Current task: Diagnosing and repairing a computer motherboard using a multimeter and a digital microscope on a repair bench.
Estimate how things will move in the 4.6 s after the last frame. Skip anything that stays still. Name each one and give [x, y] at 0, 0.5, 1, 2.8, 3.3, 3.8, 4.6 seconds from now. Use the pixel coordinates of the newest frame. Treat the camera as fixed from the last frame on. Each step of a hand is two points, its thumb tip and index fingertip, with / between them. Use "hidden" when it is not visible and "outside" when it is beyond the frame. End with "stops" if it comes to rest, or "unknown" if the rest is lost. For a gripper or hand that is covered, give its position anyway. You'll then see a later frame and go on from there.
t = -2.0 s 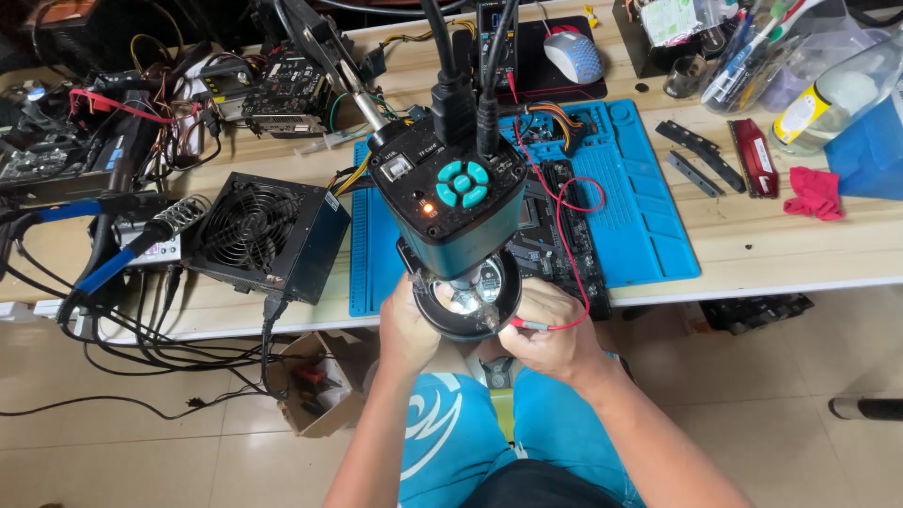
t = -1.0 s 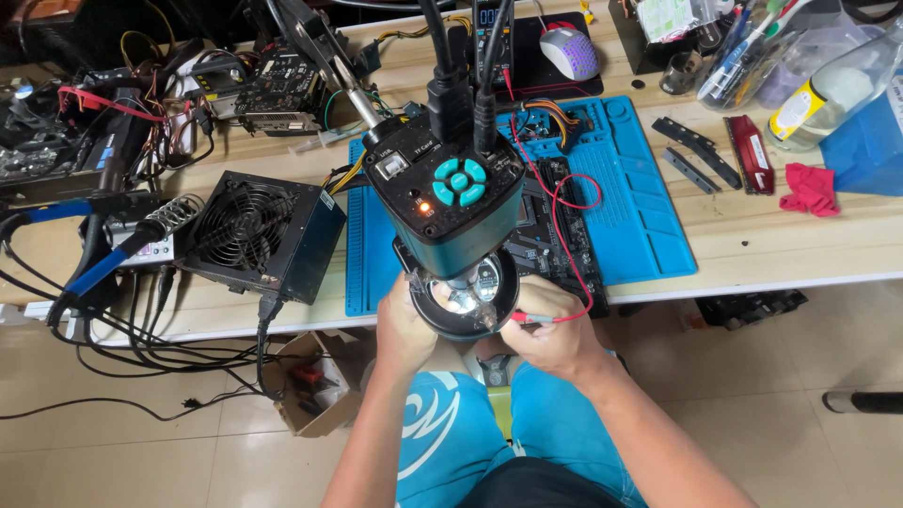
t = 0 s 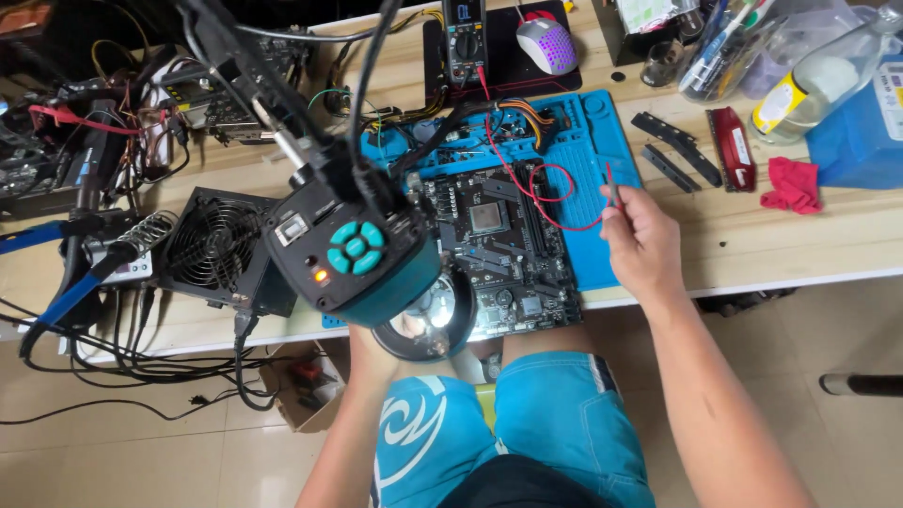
teal digital microscope with ring light: [370, 272] [370, 272] [370, 272] [368, 89] [562, 24] [563, 65] [604, 71]
red multimeter probe: [612, 189] [594, 209] [619, 213] [587, 122] hidden hidden [507, 135]
black multimeter probe: hidden [562, 241] [624, 196] hidden hidden hidden hidden
black motherboard: [494, 251] [493, 240] [489, 232] [504, 259] [504, 259] [504, 259] [493, 253]
left hand: [430, 302]/[424, 275] [571, 290]/[556, 238] [580, 340]/[586, 299] [459, 134]/[466, 136] [537, 33]/[523, 17] [494, 97]/[465, 43] [443, 276]/[423, 242]
right hand: [610, 212]/[602, 191] [592, 231]/[589, 195] [620, 201]/[601, 212] [568, 171]/[579, 172] [559, 162]/[592, 95] [323, 171]/[373, 78] [548, 394]/[551, 401]

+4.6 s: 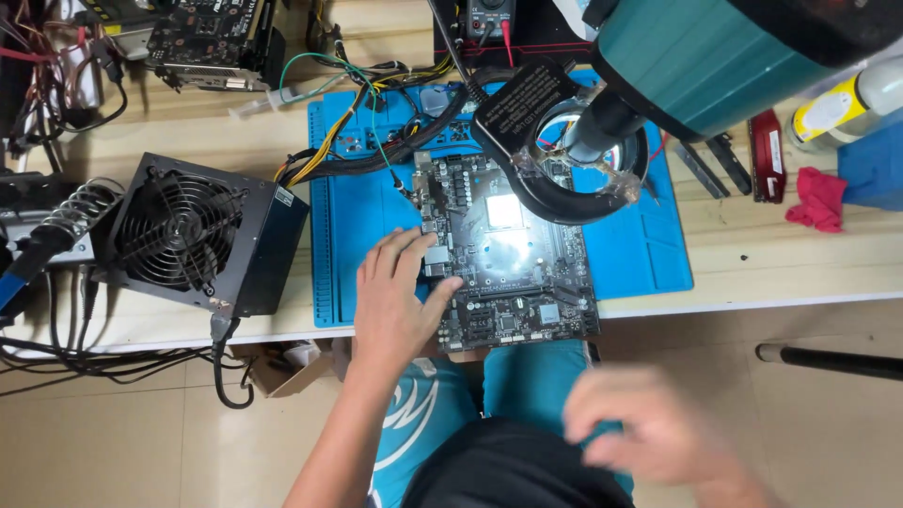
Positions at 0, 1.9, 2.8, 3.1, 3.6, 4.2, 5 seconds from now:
teal digital microscope with ring light: [677, 78] [677, 78] [677, 78] [677, 78] [632, 112] [685, 72] [707, 73]
black motherboard: [508, 251] [471, 273] [478, 272] [482, 269] [462, 283] stops
left hand: [456, 279]/[433, 238] [416, 280]/[406, 254] [420, 282]/[410, 258] [417, 287]/[406, 262] [427, 279]/[410, 264] [417, 282]/[400, 268] [410, 287]/[392, 276]

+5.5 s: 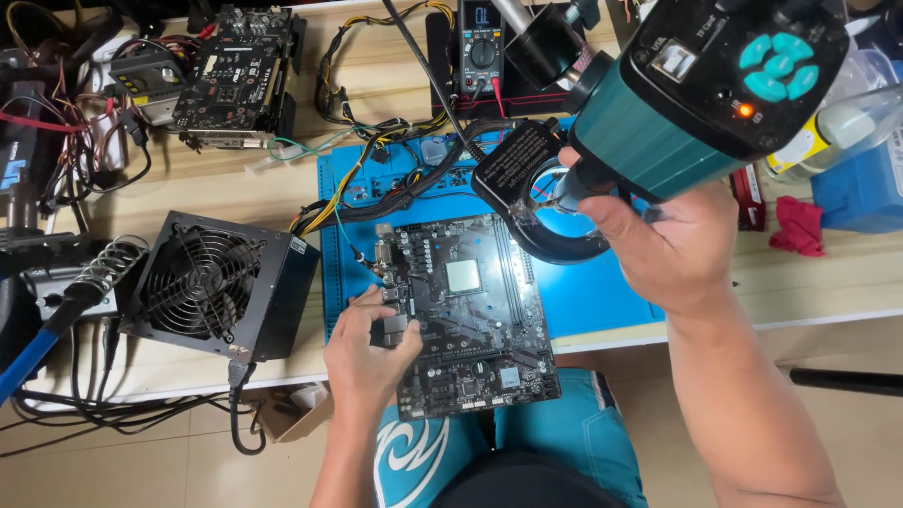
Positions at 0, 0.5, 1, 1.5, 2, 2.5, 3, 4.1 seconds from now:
left hand: [412, 326]/[391, 316] [408, 327]/[385, 319] [407, 330]/[387, 321] [406, 331]/[386, 324] [401, 337]/[383, 333] stops
right hand: [587, 202]/[577, 162] [585, 207]/[586, 170] [591, 203]/[578, 164] [577, 209]/[577, 168] [582, 210]/[572, 170] [581, 212]/[584, 183] [567, 213]/[580, 173] [569, 210]/[577, 186]

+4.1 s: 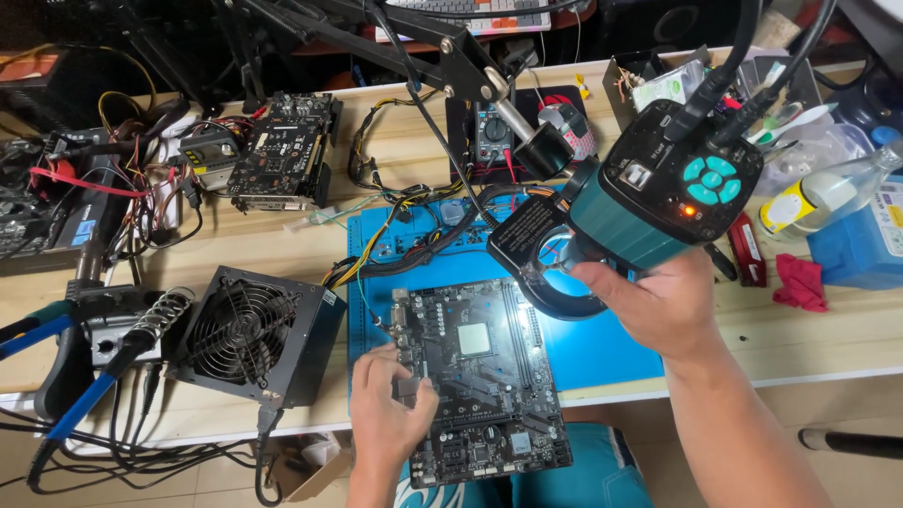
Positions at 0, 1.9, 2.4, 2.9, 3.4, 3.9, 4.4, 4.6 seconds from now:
red multimeter probe: hidden [641, 265] [641, 265] [641, 265] [640, 246] [631, 254] hidden hidden
left hand: [423, 385]/[406, 382] [430, 381]/[412, 378] [426, 380]/[409, 380] [426, 378]/[410, 378] [428, 372]/[411, 377] [418, 358]/[404, 351] [413, 322]/[392, 322] [412, 331]/[398, 329]

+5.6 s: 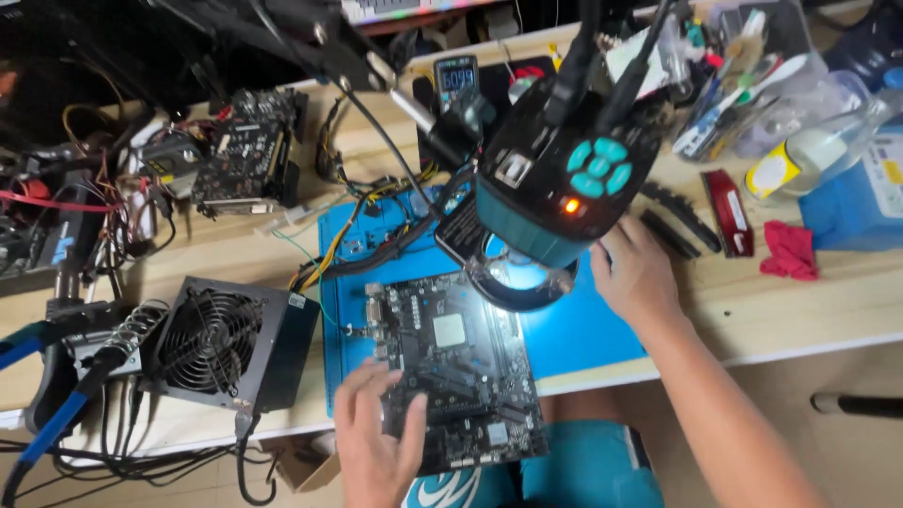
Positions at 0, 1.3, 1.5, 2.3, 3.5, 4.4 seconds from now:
left hand: [417, 397]/[394, 373] [480, 462]/[439, 383] [483, 452]/[441, 382] [462, 454]/[440, 400] [455, 469]/[435, 409] [460, 471]/[438, 407]
right hand: [600, 243]/[595, 226] [593, 248]/[587, 243] [594, 247]/[589, 246] [594, 246]/[587, 242] [594, 247]/[588, 240] [596, 248]/[592, 248]

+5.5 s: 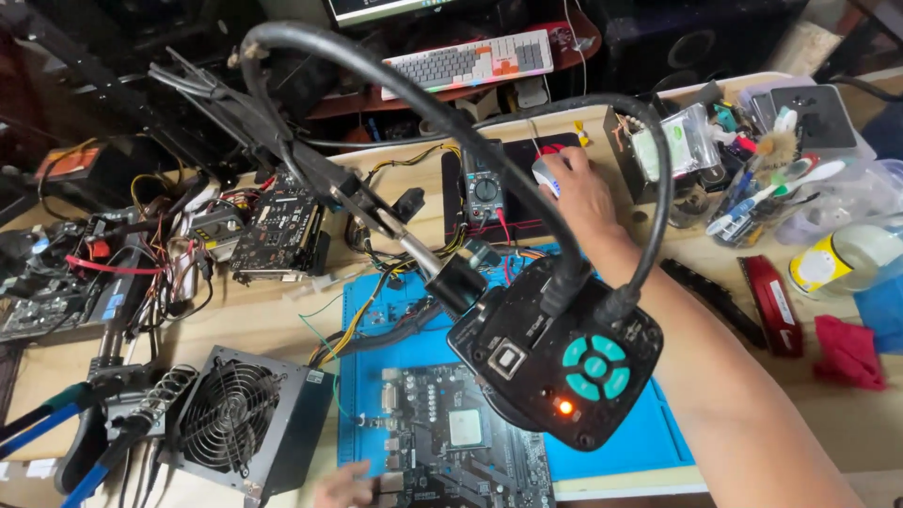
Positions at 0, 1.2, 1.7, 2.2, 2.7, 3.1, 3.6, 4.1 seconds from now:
left hand: [388, 494]/[371, 456] [366, 463]/[382, 473] stops

